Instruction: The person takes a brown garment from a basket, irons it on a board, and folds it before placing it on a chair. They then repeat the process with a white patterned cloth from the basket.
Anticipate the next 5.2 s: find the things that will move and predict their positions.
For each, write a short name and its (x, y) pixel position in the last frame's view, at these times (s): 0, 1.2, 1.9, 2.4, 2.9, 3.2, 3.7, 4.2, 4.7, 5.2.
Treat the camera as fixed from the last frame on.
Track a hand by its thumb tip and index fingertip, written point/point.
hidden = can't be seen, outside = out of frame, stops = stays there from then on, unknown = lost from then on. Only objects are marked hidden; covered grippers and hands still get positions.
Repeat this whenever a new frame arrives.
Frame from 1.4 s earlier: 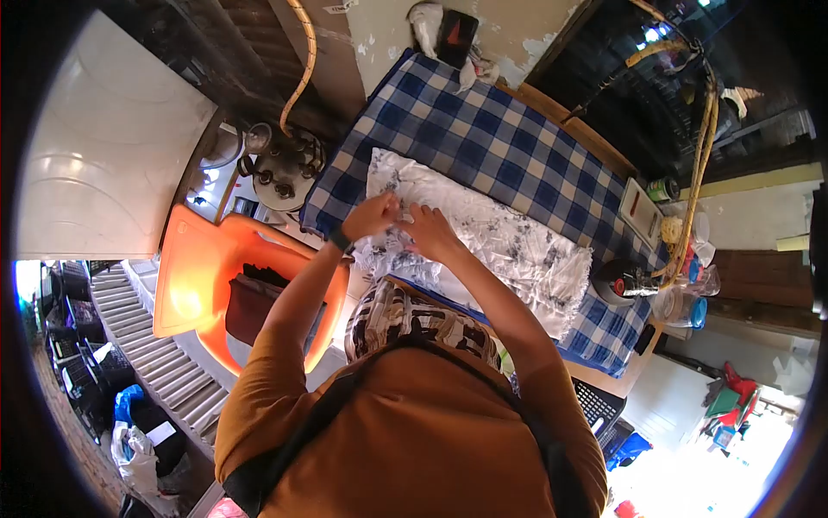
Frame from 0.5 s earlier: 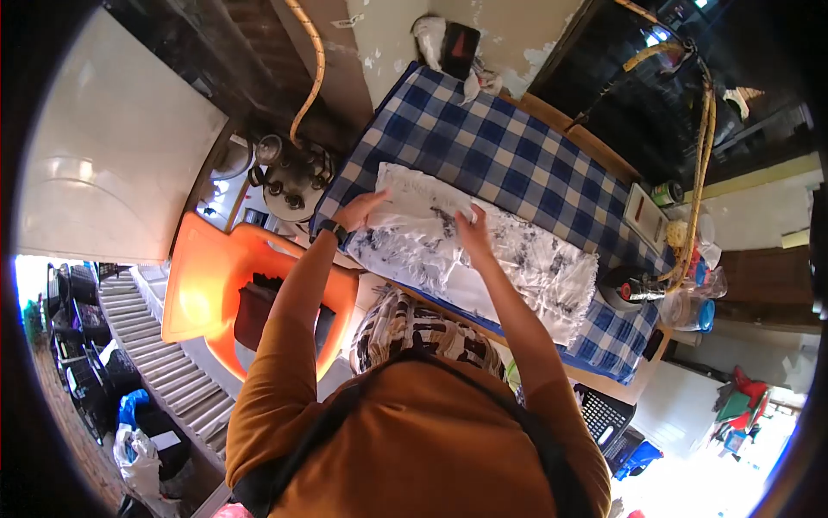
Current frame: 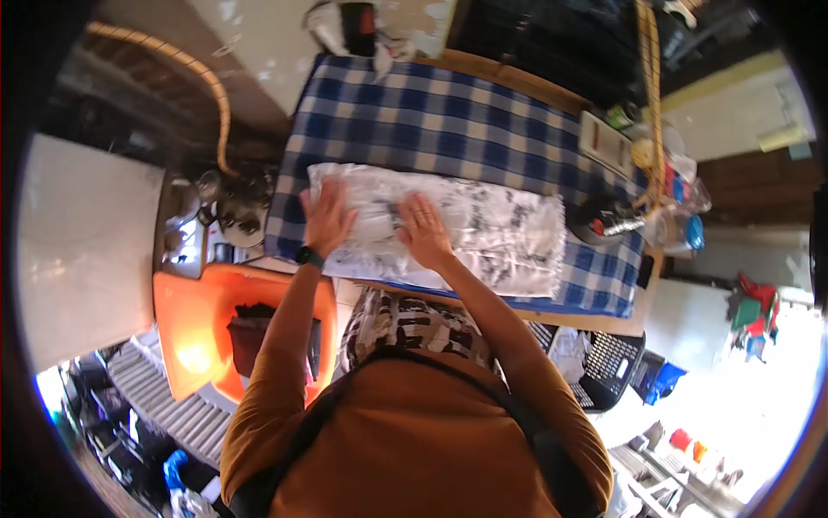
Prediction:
white patterned fringed garment: (446, 231) (423, 227) (423, 227) (423, 227) (423, 227) (423, 227) (419, 224) (355, 228) (414, 226) (442, 229)
black steam iron with hose: (602, 220) (516, 210) (333, 227) (428, 187) (479, 232) (587, 231) (598, 234) (598, 234) (598, 234) (590, 232)
left hand: (351, 206)/(345, 180) (317, 250)/(309, 253) (247, 307)/(242, 305) (248, 324)/(241, 324) (298, 290)/(284, 288) (325, 310)/(311, 306) (438, 262)/(410, 231) (439, 305)/(418, 259) (471, 327)/(455, 306) (367, 262)/(344, 251)
right hand: (401, 225)/(404, 197) (523, 203)/(522, 196) (323, 229)/(335, 216) (418, 181)/(433, 180) (485, 222)/(498, 219) (592, 214)/(601, 221) (545, 227)/(553, 222) (343, 196)/(343, 165) (488, 180)/(500, 167) (608, 235)/(597, 211)

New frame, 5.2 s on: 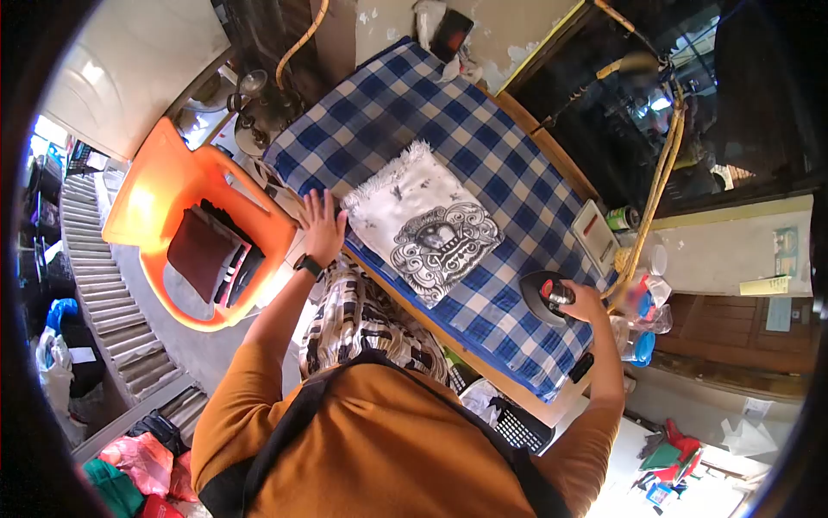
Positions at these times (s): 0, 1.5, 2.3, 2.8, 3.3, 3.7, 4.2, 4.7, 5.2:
white patterned fringed garment: (422, 220) (427, 222) (440, 243) stops
black steam iron with hose: (549, 297) (539, 293) (539, 293) (541, 277) (455, 282) (469, 253) (474, 252) (441, 283) (463, 242)
left hand: (344, 211)/(332, 189) (381, 180)/(382, 170) (392, 138)/(396, 144) (466, 254)/(466, 246) (458, 228)/(461, 217) (423, 236)/(429, 226) (435, 224)/(437, 219) (457, 224)/(453, 218) (439, 163)/(435, 157)
right hand: (564, 304)/(563, 279) (468, 249)/(481, 259) (479, 320)/(486, 299) (547, 273)/(555, 271) (464, 277)/(484, 273) (480, 251)/(491, 240) (481, 251)/(498, 236) (432, 281)/(462, 274) (462, 237)/(483, 239)

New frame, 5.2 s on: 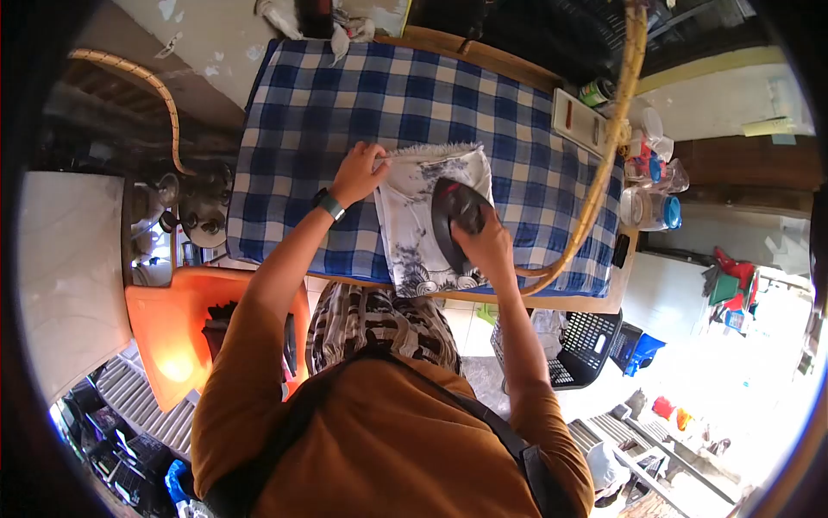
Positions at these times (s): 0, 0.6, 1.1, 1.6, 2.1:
white patterned fringed garment: (427, 220) (427, 220) (427, 220) (438, 221) (422, 249)
black steam iron with hose: (459, 220) (406, 158) (463, 275) (535, 161) (526, 239)
left hand: (388, 156)/(381, 151) (340, 171)/(336, 167) (308, 296)/(307, 292) (401, 275)/(380, 275) (365, 323)/(370, 313)
right hand: (457, 223)/(476, 208) (400, 156)/(412, 140) (472, 291)/(462, 259) (539, 144)/(556, 141) (453, 250)/(460, 231)

